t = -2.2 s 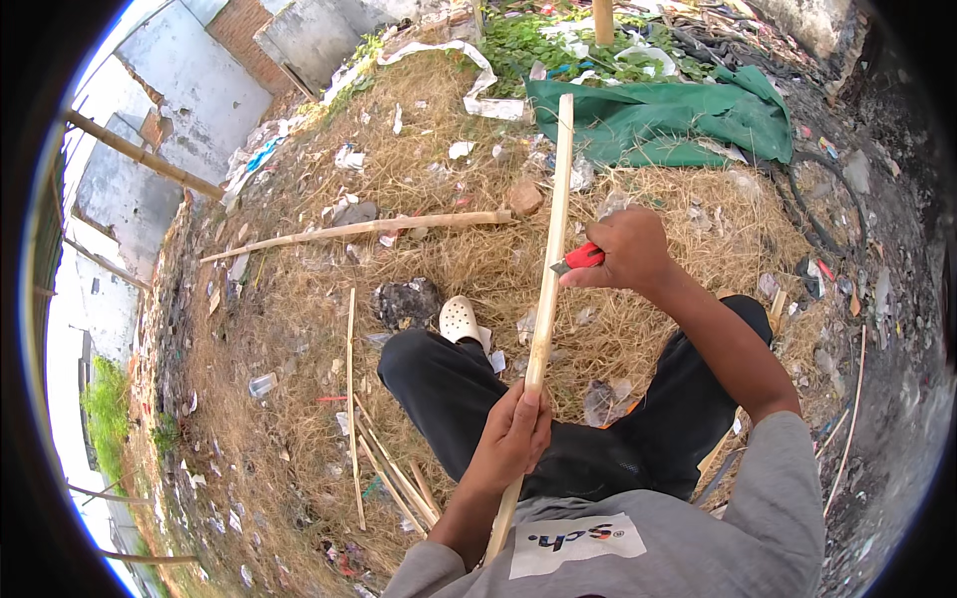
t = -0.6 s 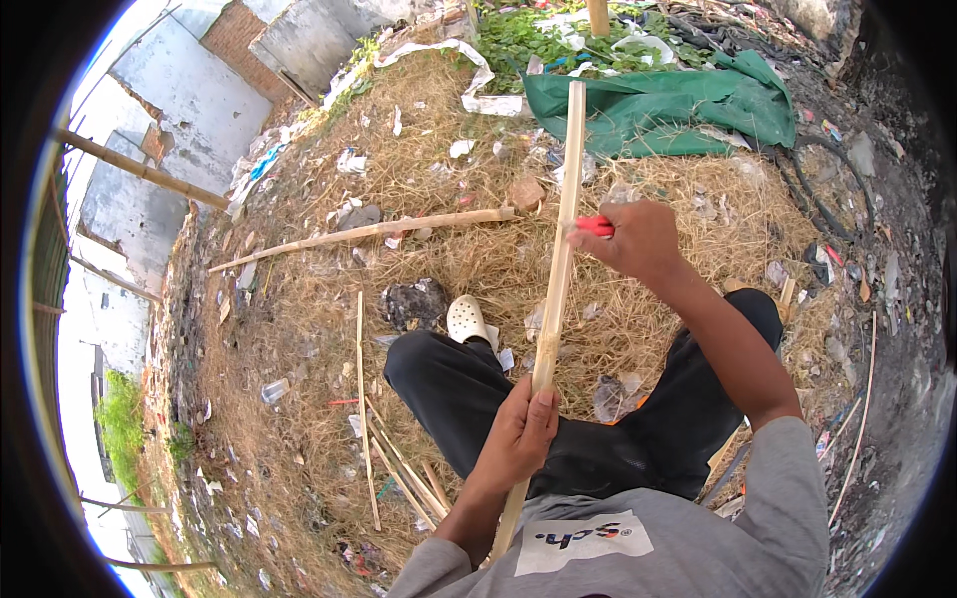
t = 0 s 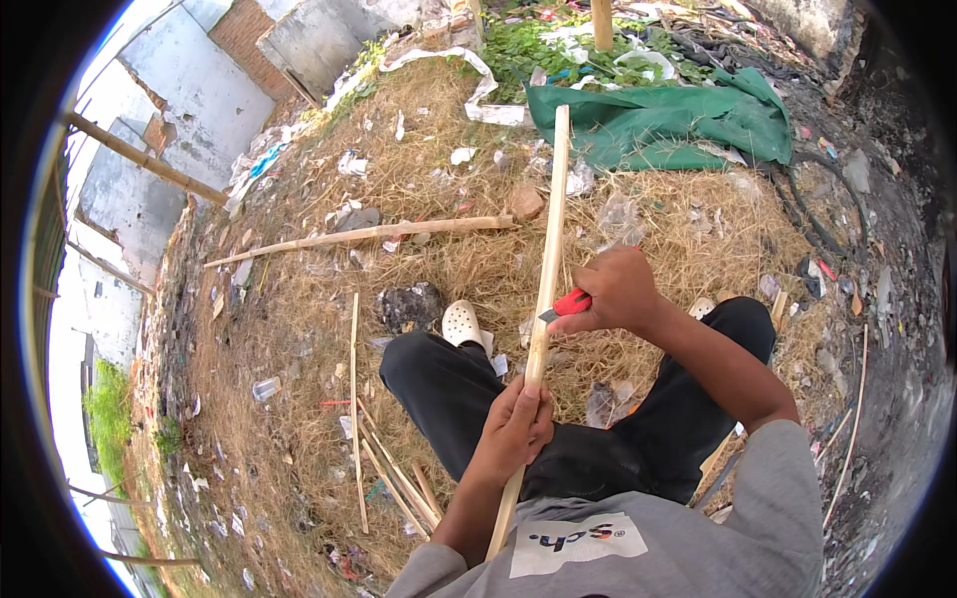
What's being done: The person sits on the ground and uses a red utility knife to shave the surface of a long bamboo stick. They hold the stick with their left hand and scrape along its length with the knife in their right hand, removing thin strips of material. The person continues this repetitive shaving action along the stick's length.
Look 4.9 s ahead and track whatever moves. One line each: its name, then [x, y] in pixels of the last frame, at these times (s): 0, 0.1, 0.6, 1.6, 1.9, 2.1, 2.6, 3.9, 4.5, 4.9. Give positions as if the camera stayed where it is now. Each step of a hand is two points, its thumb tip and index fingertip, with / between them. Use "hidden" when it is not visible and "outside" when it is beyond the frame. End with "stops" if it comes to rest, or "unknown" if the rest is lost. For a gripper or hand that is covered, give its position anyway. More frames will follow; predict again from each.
long split bamboo stick: [540, 332] [538, 329] [557, 358] [533, 322] [523, 329] [537, 337] [575, 373] [520, 335] [515, 370] [512, 349]
red utility knife: [573, 303] [571, 294] [615, 195] [566, 264] [549, 306] [580, 219] [680, 146] [552, 278] [627, 188] [539, 328]
left hand: [530, 380]/[548, 399] [528, 379]/[547, 397] [542, 435]/[550, 449] [535, 397]/[525, 362] [528, 393]/[513, 353] [534, 416]/[523, 377] [543, 481]/[549, 444] [525, 401]/[518, 366] [506, 448]/[511, 415] [509, 407]/[506, 373]
right hand: [552, 336]/[597, 295] [551, 327]/[599, 284] [590, 197]/[625, 197] [537, 313]/[590, 286] [533, 338]/[586, 296] [551, 248]/[600, 235] [644, 129]/[669, 168] [534, 298]/[583, 271] [591, 181]/[629, 210] [518, 357]/[565, 321]

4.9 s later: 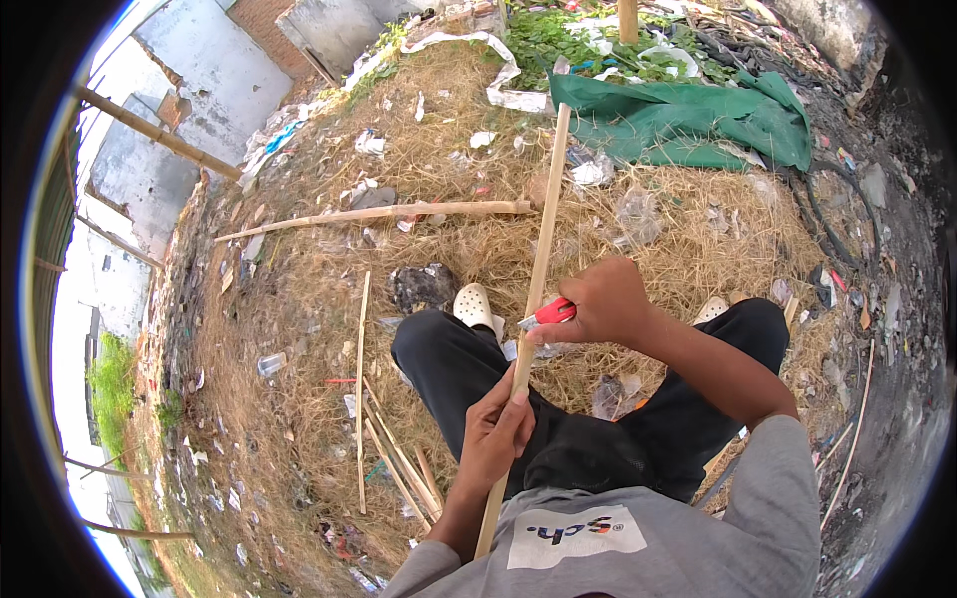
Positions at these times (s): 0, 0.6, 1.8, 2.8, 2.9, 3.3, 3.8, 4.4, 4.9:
long split bamboo stick: [528, 332] [545, 344] [519, 331] [544, 333] [545, 338] [562, 354] [522, 333] [523, 325] [528, 336]
red utility knife: [556, 312] [590, 231] [584, 275] [602, 208] [604, 199] [644, 148] [584, 278] [560, 303] [563, 316]
left hand: [522, 391]/[521, 357] [534, 416]/[531, 380] [507, 395]/[521, 369] [533, 409]/[543, 383] [533, 412]/[543, 388] [541, 439]/[553, 417] [509, 387]/[532, 370] [514, 378]/[534, 361] [522, 395]/[535, 378]
right hand: [534, 341]/[583, 308] [566, 246]/[612, 244] [557, 292]/[606, 283] [573, 229]/[618, 216] [580, 214]/[623, 203] [619, 148]/[650, 157] [553, 297]/[608, 288] [540, 334]/[591, 295] [539, 344]/[587, 315]

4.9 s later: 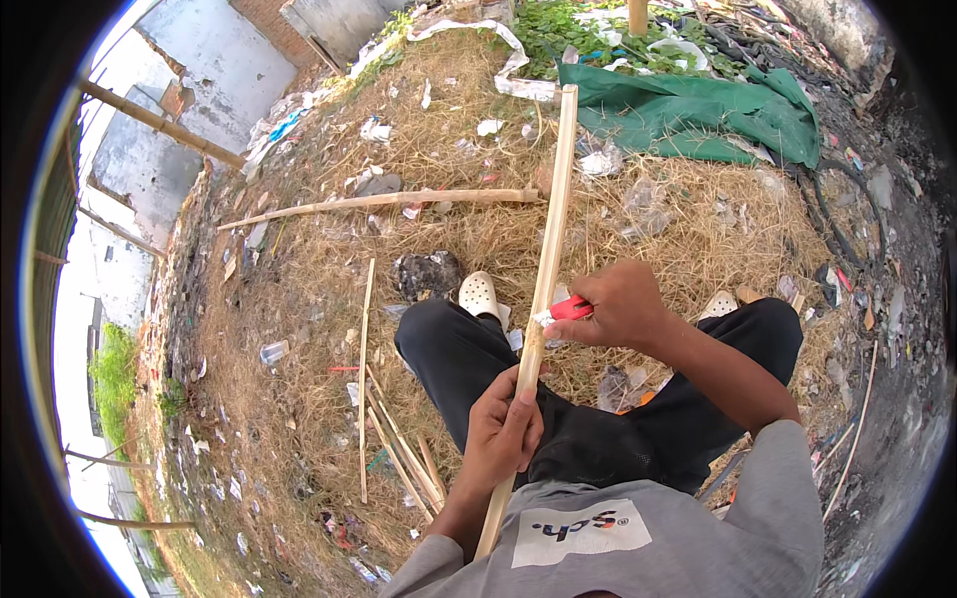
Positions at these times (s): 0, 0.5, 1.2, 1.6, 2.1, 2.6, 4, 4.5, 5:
long split bamboo stick: [535, 329] [544, 331] [565, 346] [561, 344] [551, 317] [565, 319] [569, 344] [539, 330] [542, 332]
red utility knife: [571, 309] [593, 226] [644, 122] [713, 124] [590, 297] [612, 209] [703, 147] [583, 285] [588, 265]
left hand: [529, 389]/[542, 371] [535, 399]/[545, 379] [544, 446]/[555, 425] [538, 448]/[550, 429] [547, 379]/[545, 345] [562, 395]/[552, 354] [550, 444]/[544, 402] [539, 404]/[524, 366] [543, 408]/[529, 370]
right hand: [546, 338]/[594, 309] [566, 244]/[617, 237] [618, 130]/[661, 134] [684, 97]/[711, 147] [567, 330]/[620, 300] [583, 222]/[637, 223] [674, 125]/[698, 173] [561, 313]/[616, 289] [563, 291]/[614, 262]

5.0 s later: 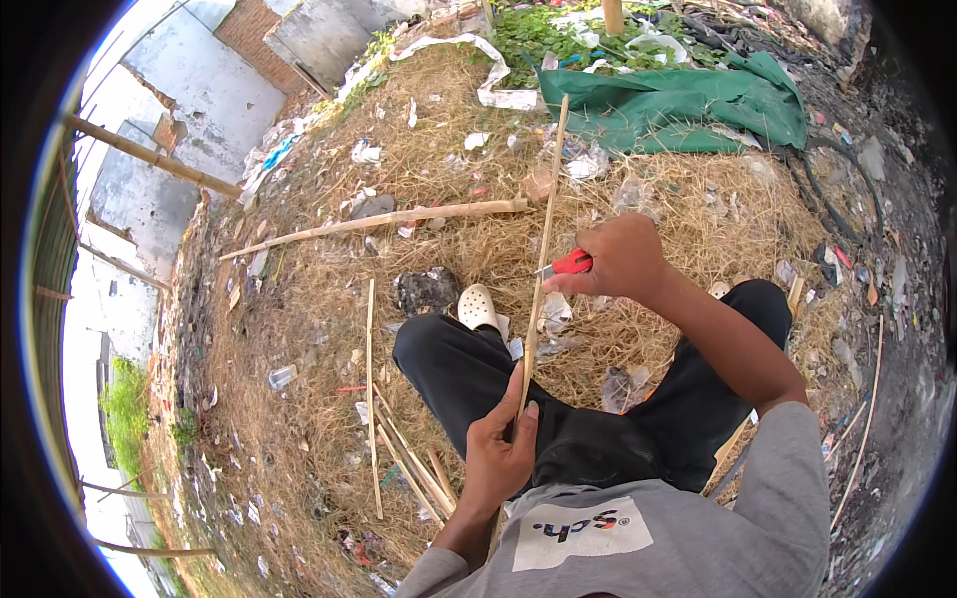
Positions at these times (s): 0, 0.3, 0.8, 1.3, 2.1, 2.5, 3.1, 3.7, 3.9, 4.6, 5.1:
long split bamboo stick: [531, 335] [552, 349] [534, 333] [531, 310] [534, 318] [540, 321] [574, 346] [547, 315] [546, 320] [562, 351] [511, 330]
red utility knife: [573, 265] [618, 170] [664, 138] [554, 301] [559, 295] [583, 217] [690, 116] [583, 244] [586, 235] [630, 130] [622, 167]
left hand: [537, 408]/[522, 372] [546, 433]/[535, 392] [527, 412]/[528, 380] [529, 377]/[525, 346] [532, 394]/[527, 359] [538, 405]/[532, 369] [553, 444]/[552, 406] [537, 424]/[531, 385] [539, 422]/[532, 385] [544, 453]/[539, 415] [505, 403]/[510, 370]
right hand: [549, 293]/[600, 259] [589, 181]/[635, 182] [631, 130]/[679, 167] [536, 332]/[591, 299] [542, 313]/[595, 283] [560, 248]/[606, 213] [659, 92]/[693, 139] [557, 271]/[608, 245] [563, 264]/[612, 228] [602, 141]/[647, 141] [592, 168]/[640, 190]

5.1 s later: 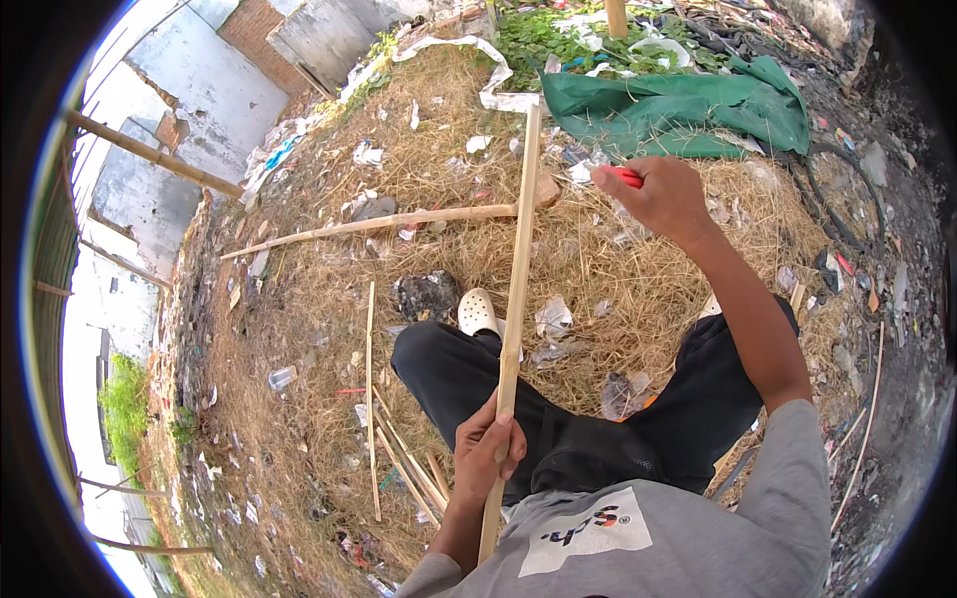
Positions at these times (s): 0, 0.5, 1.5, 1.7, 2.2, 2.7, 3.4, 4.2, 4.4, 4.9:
long split bamboo stick: [511, 339] [524, 325] [593, 371] [529, 356] [525, 330] [527, 334] [595, 383] [517, 334] [516, 333] [521, 341]
red utility knife: [625, 176] [560, 273] [678, 120] [637, 162] [557, 285] [556, 296] [705, 126] [550, 297] [548, 292] [561, 258]
left hand: [504, 412]/[509, 379] [520, 397]/[515, 364] [552, 468]/[560, 432] [516, 431]/[524, 400] [517, 406]/[517, 372] [522, 416]/[518, 382] [548, 489]/[560, 453] [507, 399]/[518, 367] [507, 397]/[517, 367] [512, 404]/[523, 378]
right hand: [595, 177]/[642, 200] [537, 303]/[592, 276] [644, 107]/[678, 147] [601, 153]/[653, 189] [537, 311]/[594, 280] [534, 329]/[589, 296] [675, 103]/[700, 151] [532, 331]/[584, 290] [529, 324]/[581, 279] [540, 287]/[588, 252]

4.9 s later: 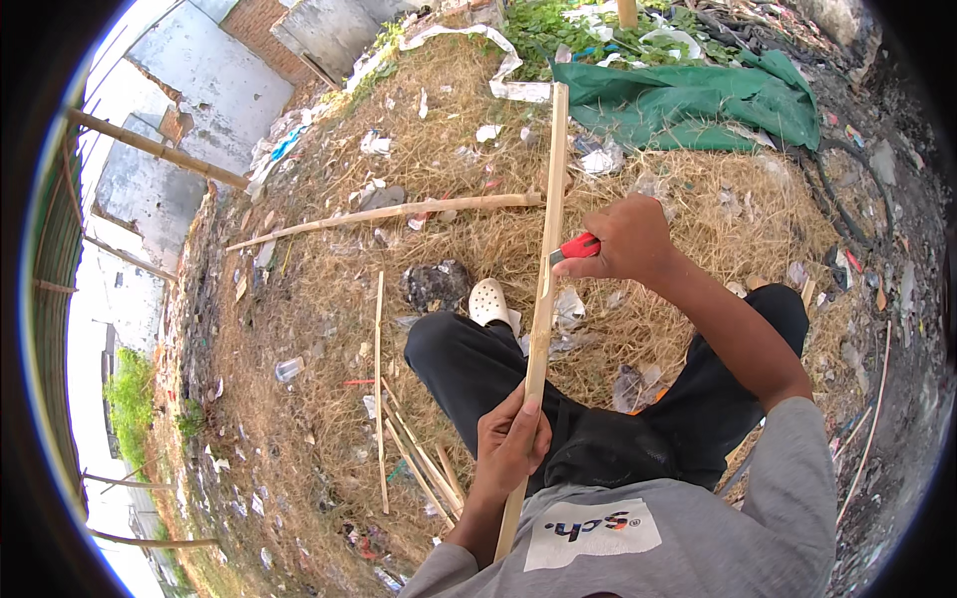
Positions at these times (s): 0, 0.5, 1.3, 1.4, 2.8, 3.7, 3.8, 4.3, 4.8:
long split bamboo stick: [540, 332] [575, 354] [539, 349] [548, 350] [569, 382] [521, 338] [525, 333] [544, 327] [544, 331]
red utility knife: [580, 247] [647, 140] [596, 237] [601, 223] [633, 189] [611, 224] [578, 287] [581, 260] [581, 240]
left hand: [531, 396]/[541, 369] [552, 440]/[564, 413] [525, 436]/[533, 407] [531, 441]/[541, 411] [550, 471]/[557, 440] [512, 408]/[528, 382] [513, 399]/[530, 372] [525, 402]/[546, 375] [536, 399]/[549, 373]
right hand: [559, 276]/[607, 242] [620, 141]/[656, 153] [570, 258]/[619, 244] [573, 244]/[618, 229] [607, 208]/[648, 194] [587, 238]/[636, 240] [558, 319]/[609, 290] [553, 297]/[606, 272] [557, 284]/[612, 253]

